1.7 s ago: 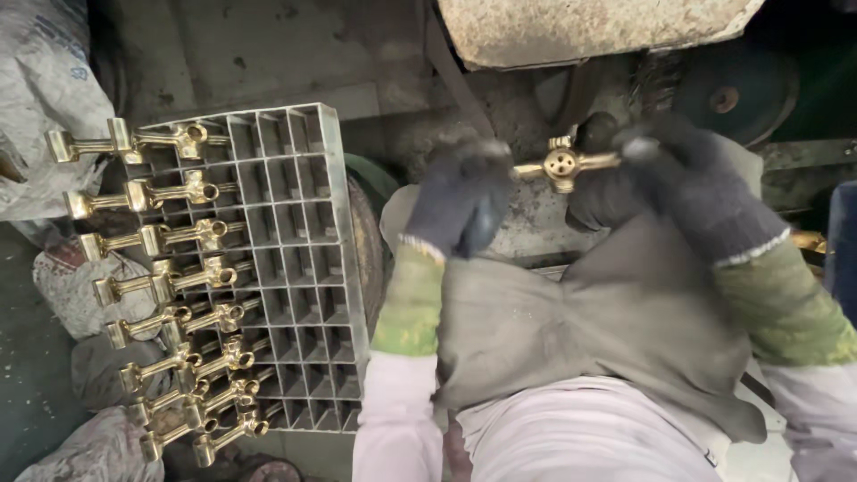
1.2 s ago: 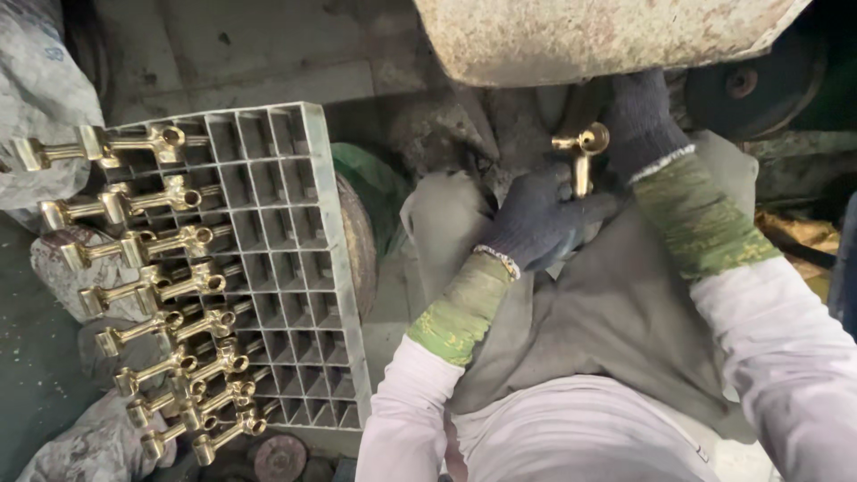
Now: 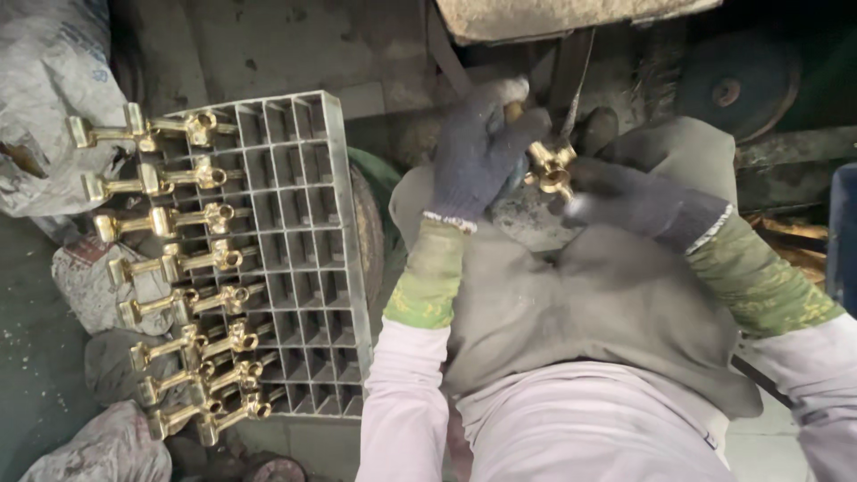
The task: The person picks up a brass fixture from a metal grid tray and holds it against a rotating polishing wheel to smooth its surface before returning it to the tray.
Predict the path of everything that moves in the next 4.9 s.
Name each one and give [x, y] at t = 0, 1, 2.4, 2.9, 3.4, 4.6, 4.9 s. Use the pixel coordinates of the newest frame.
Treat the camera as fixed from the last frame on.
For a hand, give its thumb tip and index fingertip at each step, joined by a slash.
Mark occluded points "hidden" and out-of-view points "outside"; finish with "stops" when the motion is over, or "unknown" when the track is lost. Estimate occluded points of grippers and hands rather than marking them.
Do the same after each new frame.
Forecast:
brass faucet fixture: [550, 171] [551, 139] [566, 166] [539, 131] [570, 141] [611, 200] [572, 185]
left hand: [540, 122]/[528, 97] [499, 130]/[499, 124] [534, 122]/[529, 95] [519, 96]/[521, 85] [512, 163]/[516, 150] [572, 207]/[568, 192] [553, 120]/[543, 119]
right hand: [569, 206]/[563, 171] [603, 158]/[591, 161] [592, 168]/[585, 148] [547, 171]/[543, 176] [636, 88]/[628, 96] [643, 143]/[604, 168] [608, 151]/[565, 173]

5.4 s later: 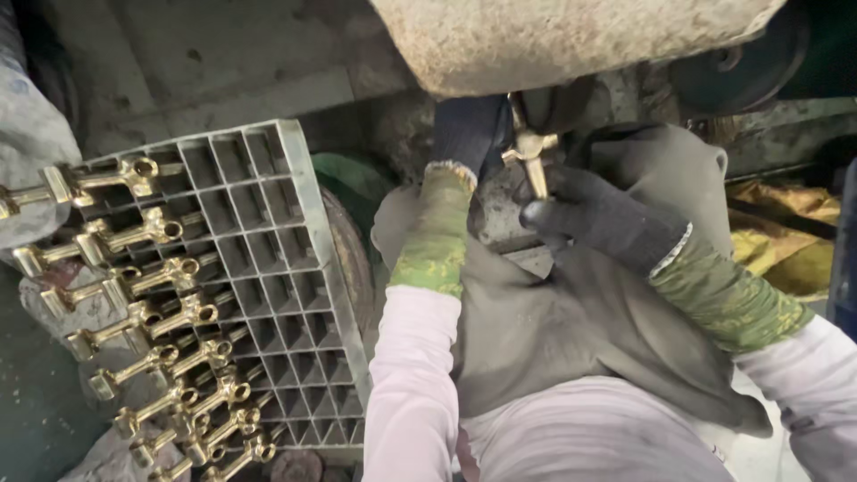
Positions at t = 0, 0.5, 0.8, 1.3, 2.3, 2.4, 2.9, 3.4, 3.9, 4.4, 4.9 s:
brass faucet fixture: [530, 146] [539, 165] [570, 146] [559, 133] [552, 151] [544, 149] [566, 228] [608, 255] [577, 139] [570, 138] [601, 136]
left hand: [503, 107]/[498, 100] [470, 165]/[468, 163] [583, 220]/[556, 206] [551, 165]/[559, 170] [475, 137]/[485, 143] [467, 138]/[477, 143] [423, 238]/[412, 211] [429, 222]/[431, 212] [493, 121]/[492, 106] [475, 110]/[495, 131] [497, 118]/[493, 99]
right hand: [531, 215]/[519, 199] [611, 148]/[600, 162] [588, 68]/[590, 44] [564, 119]/[565, 56] [614, 117]/[612, 107] [601, 138]/[600, 98] [659, 219]/[656, 172] [710, 264]/[692, 223] [621, 135]/[635, 118] [612, 109]/[596, 116] [653, 132]/[676, 112]

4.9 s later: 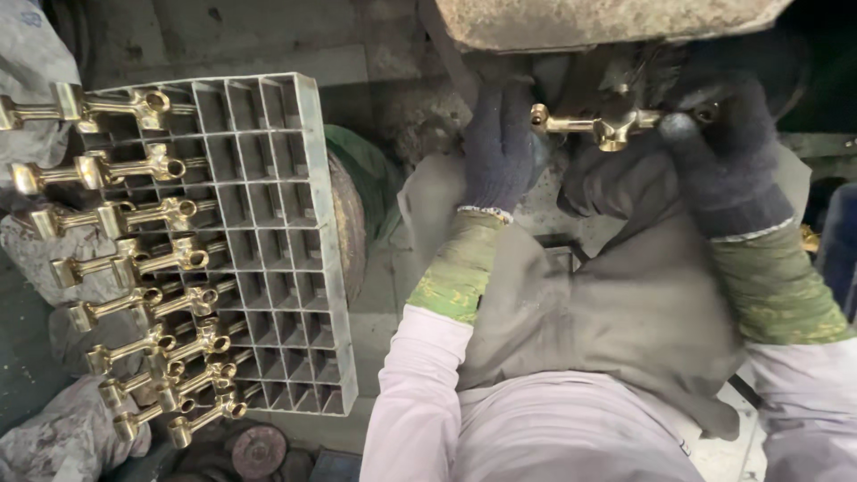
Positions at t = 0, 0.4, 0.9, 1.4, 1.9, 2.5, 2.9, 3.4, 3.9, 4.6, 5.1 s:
brass faucet fixture: [613, 125] [618, 121] [617, 120] [653, 195] [596, 144] [587, 121] [620, 125] [621, 118] [617, 117] [592, 194] [529, 123]
left hand: [514, 98]/[513, 79] [520, 121]/[523, 105] [516, 106]/[538, 124] [525, 166]/[544, 163] [517, 124]/[508, 135] [498, 103]/[509, 115] [514, 104]/[520, 87] [518, 113]/[524, 93] [520, 95]/[545, 111] [512, 161]/[516, 159] [456, 111]/[466, 100]
right hand: [663, 123]/[688, 106] [666, 104]/[664, 98] [662, 94]/[649, 96] [728, 183]/[730, 177] [652, 154]/[657, 128] [632, 99]/[625, 100] [674, 128]/[696, 97] [676, 98]/[679, 97] [678, 88]/[651, 94] [654, 224]/[680, 169] [595, 115]/[593, 97]

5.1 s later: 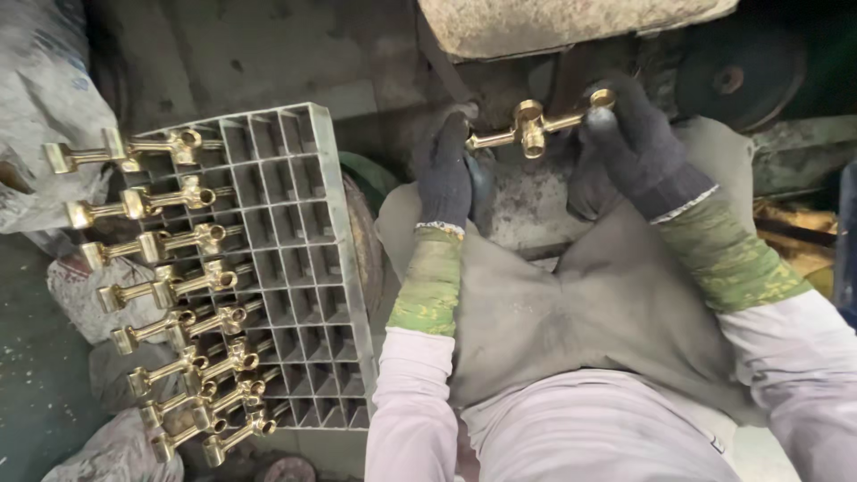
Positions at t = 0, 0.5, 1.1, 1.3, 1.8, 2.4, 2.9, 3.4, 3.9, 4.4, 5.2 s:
brass faucet fixture: [530, 130] [524, 135] [513, 131] [507, 133] [496, 140] [536, 181] [528, 134] [521, 126] [513, 133] [502, 131] [531, 219]
left hand: [460, 125]/[469, 114] [451, 121]/[468, 133] [453, 132]/[449, 126] [453, 127]/[453, 124] [439, 133]/[450, 131] [480, 198]/[465, 165] [456, 127]/[471, 123] [448, 108]/[468, 128] [456, 127]/[452, 123] [448, 123]/[456, 123] [483, 275]/[462, 225]
right hand: [591, 115]/[588, 99] [595, 137]/[580, 122] [597, 104]/[589, 97] [587, 132]/[581, 116] [553, 145]/[552, 138] [615, 146]/[598, 147] [601, 97]/[593, 92] [581, 124]/[569, 120] [591, 109]/[587, 101] [574, 134]/[564, 103] [600, 167]/[579, 179]

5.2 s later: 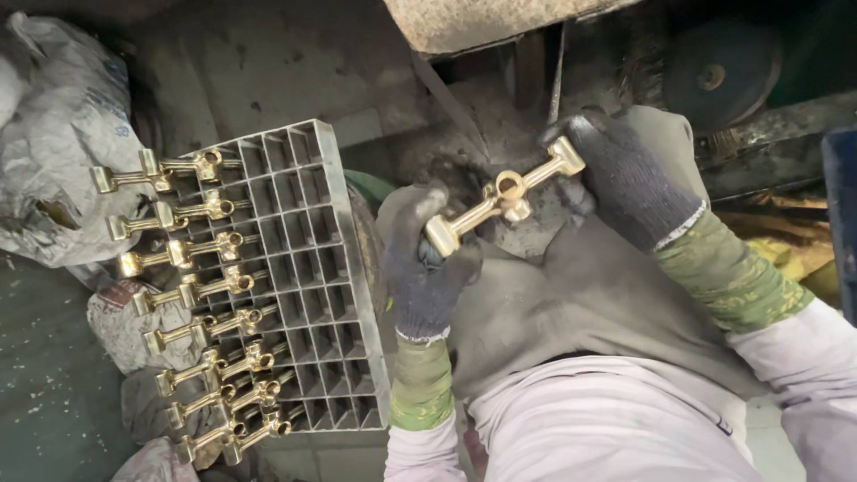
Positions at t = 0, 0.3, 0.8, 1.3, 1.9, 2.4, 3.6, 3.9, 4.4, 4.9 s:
brass faucet fixture: [506, 197] [500, 153] [493, 129] [546, 220] [558, 183] [552, 160] [542, 135] [592, 195] [574, 168] [550, 164]
left hand: [468, 254]/[443, 206] [452, 171]/[451, 163] [441, 142]/[448, 150] [513, 255]/[510, 194] [527, 168]/[527, 149] [531, 122]/[539, 130] [499, 119]/[518, 133] [512, 163]/[532, 162] [515, 186]/[521, 179] [532, 124]/[530, 130]
right hand: [563, 141]/[547, 157] [570, 112]/[572, 138] [553, 80]/[546, 128] [609, 212]/[566, 170] [560, 208]/[558, 159] [542, 186]/[529, 158] [534, 145]/[526, 161] [614, 139]/[582, 157] [551, 205]/[558, 146] [539, 190]/[521, 145]

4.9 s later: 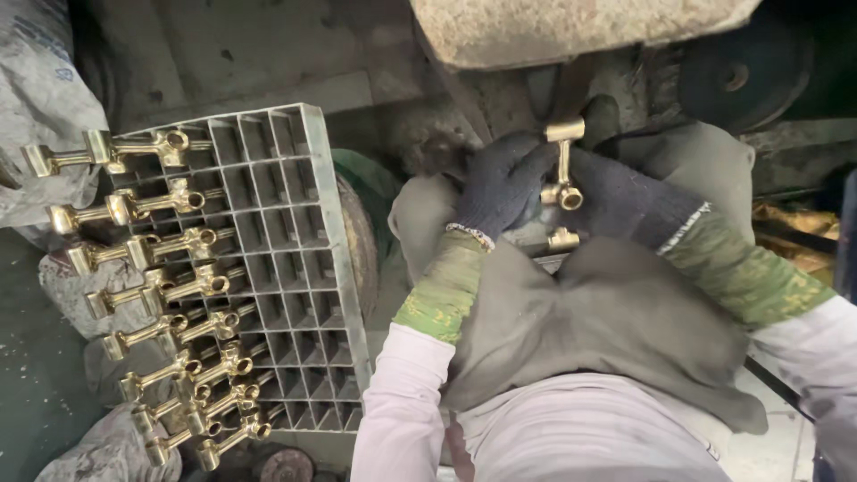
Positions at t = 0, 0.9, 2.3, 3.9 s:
brass faucet fixture: [564, 191] [560, 187] [473, 285] hidden
left hand: [550, 147]/[546, 151] [543, 150]/[542, 159] [466, 299]/[429, 269] [321, 200]/[316, 182]
right hand: [548, 218]/[535, 167] [552, 219]/[536, 175] [515, 307]/[506, 238] [625, 206]/[628, 213]

